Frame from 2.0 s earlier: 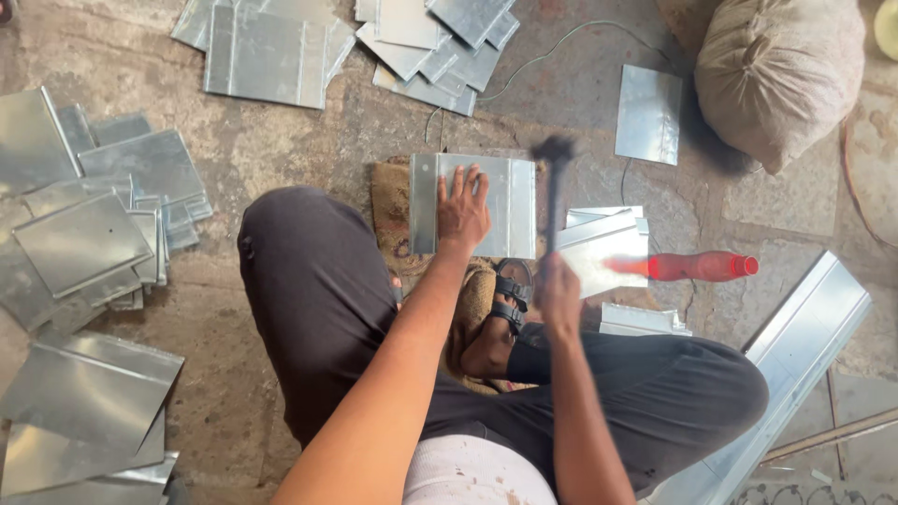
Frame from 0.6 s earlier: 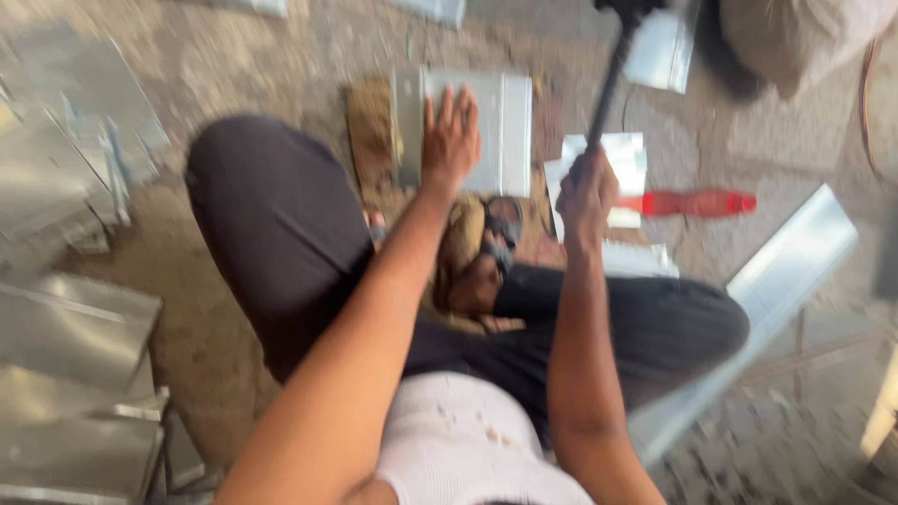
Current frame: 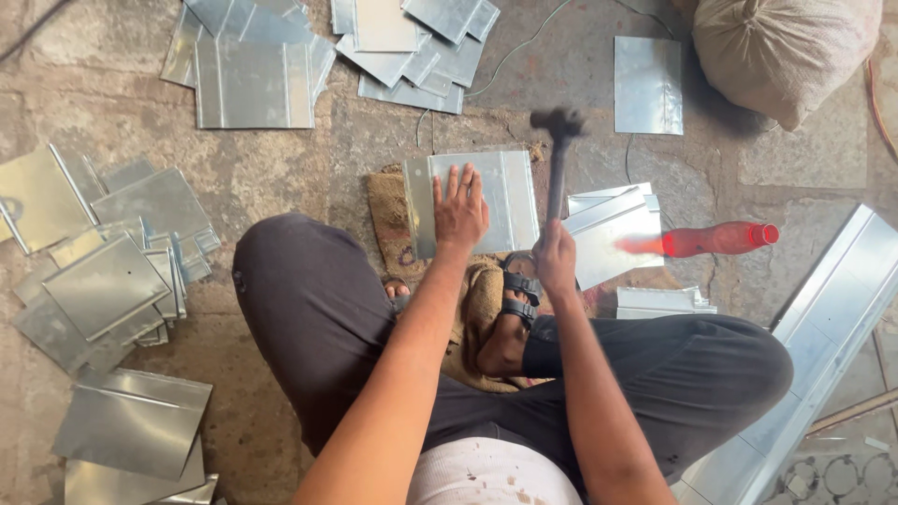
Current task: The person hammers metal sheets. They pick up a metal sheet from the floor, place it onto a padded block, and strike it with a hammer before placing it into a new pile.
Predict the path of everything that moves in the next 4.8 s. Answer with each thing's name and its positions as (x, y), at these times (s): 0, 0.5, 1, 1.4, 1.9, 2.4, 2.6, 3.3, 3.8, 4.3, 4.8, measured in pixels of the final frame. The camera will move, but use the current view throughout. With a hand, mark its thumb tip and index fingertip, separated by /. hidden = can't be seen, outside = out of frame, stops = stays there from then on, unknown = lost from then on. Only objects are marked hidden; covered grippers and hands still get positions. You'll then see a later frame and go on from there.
hammer with metal handle: (557, 180) (533, 209) (543, 212) (560, 234) (572, 240) (563, 239) (559, 233) (561, 234) (556, 235) (806, 420) (637, 237)
small metal sheet with folded edges: (471, 205) (470, 183) (468, 172) (469, 170) (470, 166) (419, 160) (421, 160) (442, 188) (455, 180) stops
left hand: (482, 197)/(476, 168) (481, 172)/(477, 143) (479, 156)/(473, 128) (480, 153)/(475, 125) (479, 151)/(470, 114) (407, 142)/(372, 144) (400, 157)/(385, 160) (463, 176)/(448, 143) (475, 166)/(467, 134) stops
right hand: (553, 214)/(541, 239) (544, 238)/(536, 261) (545, 260)/(538, 282) (557, 278)/(549, 293) (567, 270)/(557, 292) (551, 257)/(544, 277) (546, 253)/(539, 273) (548, 260)/(541, 279) (548, 254)/(535, 269) (726, 385)/(669, 333) (621, 297)/(593, 305)

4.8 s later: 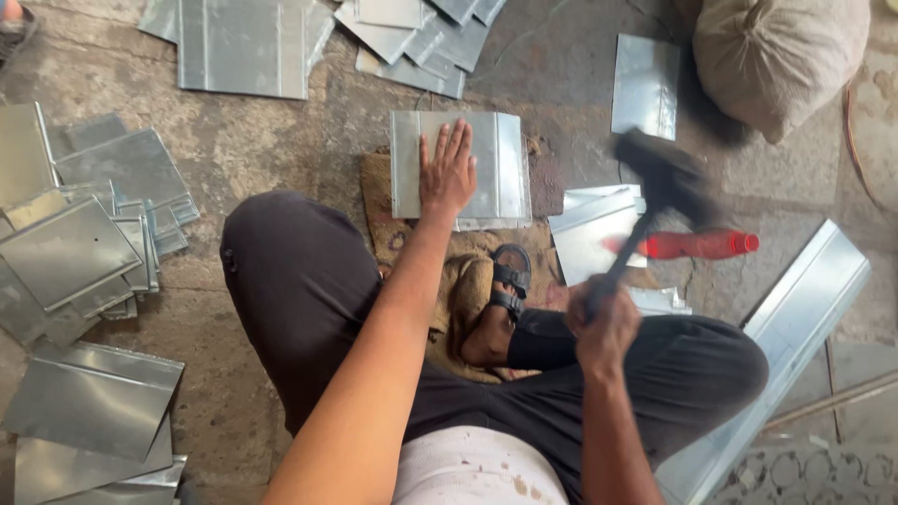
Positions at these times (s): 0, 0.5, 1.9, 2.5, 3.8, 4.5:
hammer with metal handle: (636, 236) (553, 213) (629, 175) (587, 182) (572, 167) (563, 191)
small metal sheet with folded edges: (457, 166) (460, 163) (459, 172) (460, 183) (460, 197) (461, 195)
left hand: (474, 156)/(468, 121) (476, 153)/(473, 119) (476, 169)/(478, 134) (475, 186)/(476, 147) (472, 193)/(473, 157) (475, 190)/(474, 156)
right hand: (617, 293)/(586, 299) (556, 262)/(541, 283) (621, 250)/(588, 262) (585, 247)/(568, 263) (578, 220)/(557, 241) (553, 214)/(538, 232)

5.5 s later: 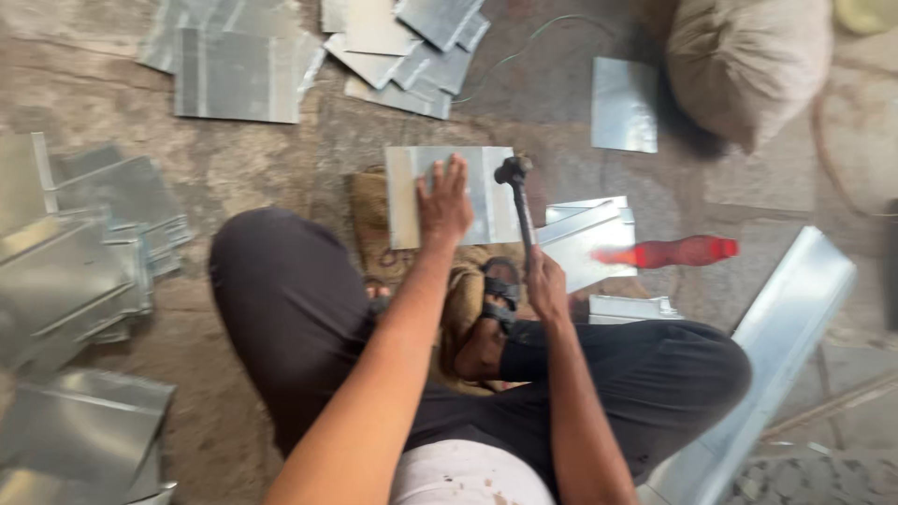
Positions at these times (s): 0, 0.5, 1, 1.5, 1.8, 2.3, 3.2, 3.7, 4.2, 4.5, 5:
hammer with metal handle: (523, 215) (509, 229) (512, 218) (523, 235) (525, 232) (531, 212) (521, 208) (531, 222) (527, 217) (529, 217) (524, 231)
small metal sheet with folded edges: (452, 196) (443, 187) (447, 183) (447, 185) (451, 181) (449, 180) (449, 180) (448, 182) (449, 182) (456, 192) (423, 190)
left hand: (465, 185)/(462, 153) (461, 179)/(455, 144) (457, 183)/(446, 146) (478, 226)/(460, 176) (475, 229)/(464, 176) (466, 238)/(464, 187) (469, 243)/(458, 179) (466, 244)/(456, 185) (397, 180)/(361, 159) (405, 189)/(400, 193) (369, 187)/(368, 186)
right hand: (535, 246)/(525, 273) (520, 260)/(514, 283) (506, 248)/(501, 278) (497, 243)/(502, 259) (498, 241)/(496, 264) (518, 236)/(509, 255) (524, 241)/(518, 243) (532, 234)/(515, 238) (523, 225)/(527, 225) (536, 214)/(546, 212) (459, 240)/(455, 241)

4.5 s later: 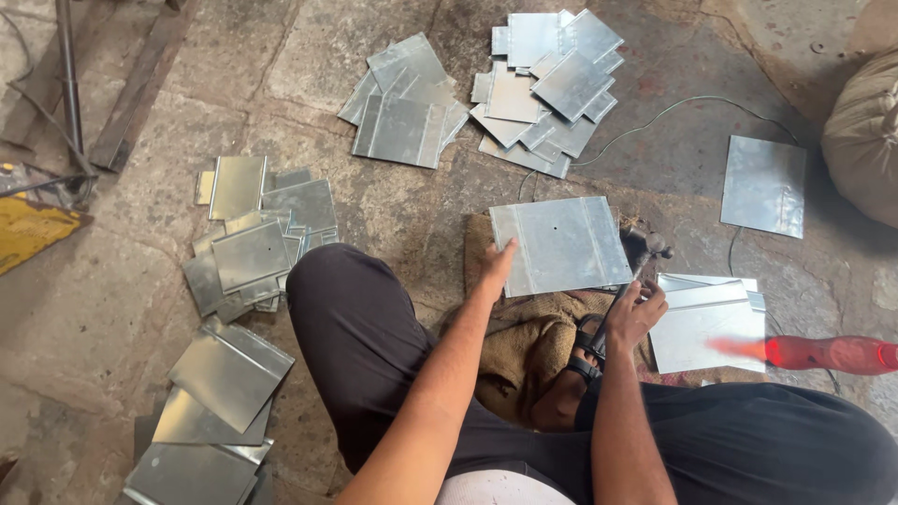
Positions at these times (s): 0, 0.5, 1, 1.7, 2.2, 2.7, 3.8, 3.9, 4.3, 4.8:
small metal sheet with folded edges: (560, 245) (529, 238) (534, 239) (540, 240) stops
left hand: (513, 235)/(508, 239) (482, 228)/(481, 228) (483, 231)/(470, 236) (492, 240)/(477, 241) (490, 242)/(473, 244) (493, 249)/(477, 251) stops
right hand: (639, 278)/(651, 279) (555, 288)/(551, 290) (503, 405)/(504, 401) (514, 392)/(515, 388) (511, 391)/(512, 385) (521, 399)/(521, 393) (529, 404)/(528, 398) (532, 405)/(530, 399) (526, 414)/(523, 408) (528, 414)/(525, 408)

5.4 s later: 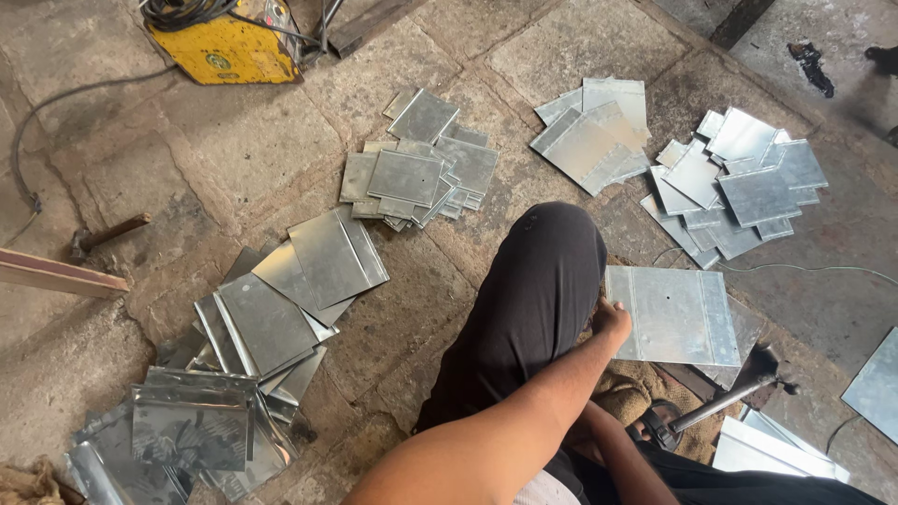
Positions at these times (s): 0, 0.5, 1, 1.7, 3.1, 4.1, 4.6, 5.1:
small metal sheet with folded edges: (671, 316) (671, 315) (672, 315) (674, 316) (670, 322) (631, 306) (632, 156) (622, 171)
left hand: (619, 295)/(605, 291) (621, 295)/(604, 290) (620, 295)/(603, 288) (622, 295)/(600, 284) (619, 291)/(601, 285) (607, 271)/(582, 272) (614, 208)/(603, 206) (622, 270)/(622, 272)
right hand: (559, 451)/(554, 445) (561, 455)/(555, 448) (574, 458)/(568, 451) (580, 451)/(574, 441) (559, 426)/(555, 409) (581, 390)/(589, 386) (595, 385)/(599, 385) (825, 483)/(817, 486)

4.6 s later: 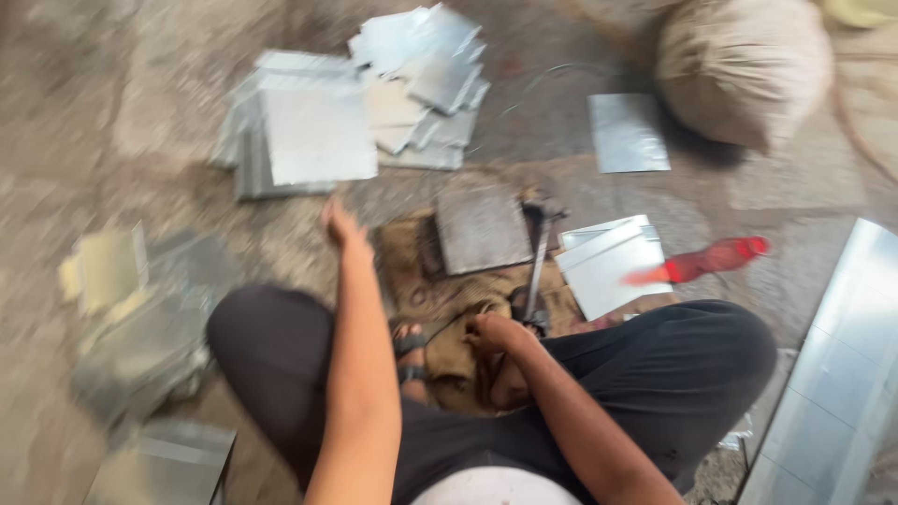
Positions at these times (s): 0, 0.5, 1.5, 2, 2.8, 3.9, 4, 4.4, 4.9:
small metal sheet with folded edges: hidden (679, 362) (679, 362) (679, 362) (679, 361) (658, 95) (590, 127) (511, 206) (513, 207)
left hand: (332, 198)/(329, 198) (393, 231)/(398, 229) (462, 195)/(473, 196) (438, 196)/(434, 184) (388, 214)/(381, 205) (413, 202)/(406, 192) (411, 199)/(404, 186) (431, 195)/(434, 184) (416, 198)/(420, 189)
right hand: (454, 335)/(460, 328) (622, 248)/(622, 251) outside (656, 442)/(657, 442) (679, 372)/(666, 374) (693, 169)/(681, 176) (640, 178)/(629, 188) (558, 222)/(553, 235) (558, 224)/(550, 231)

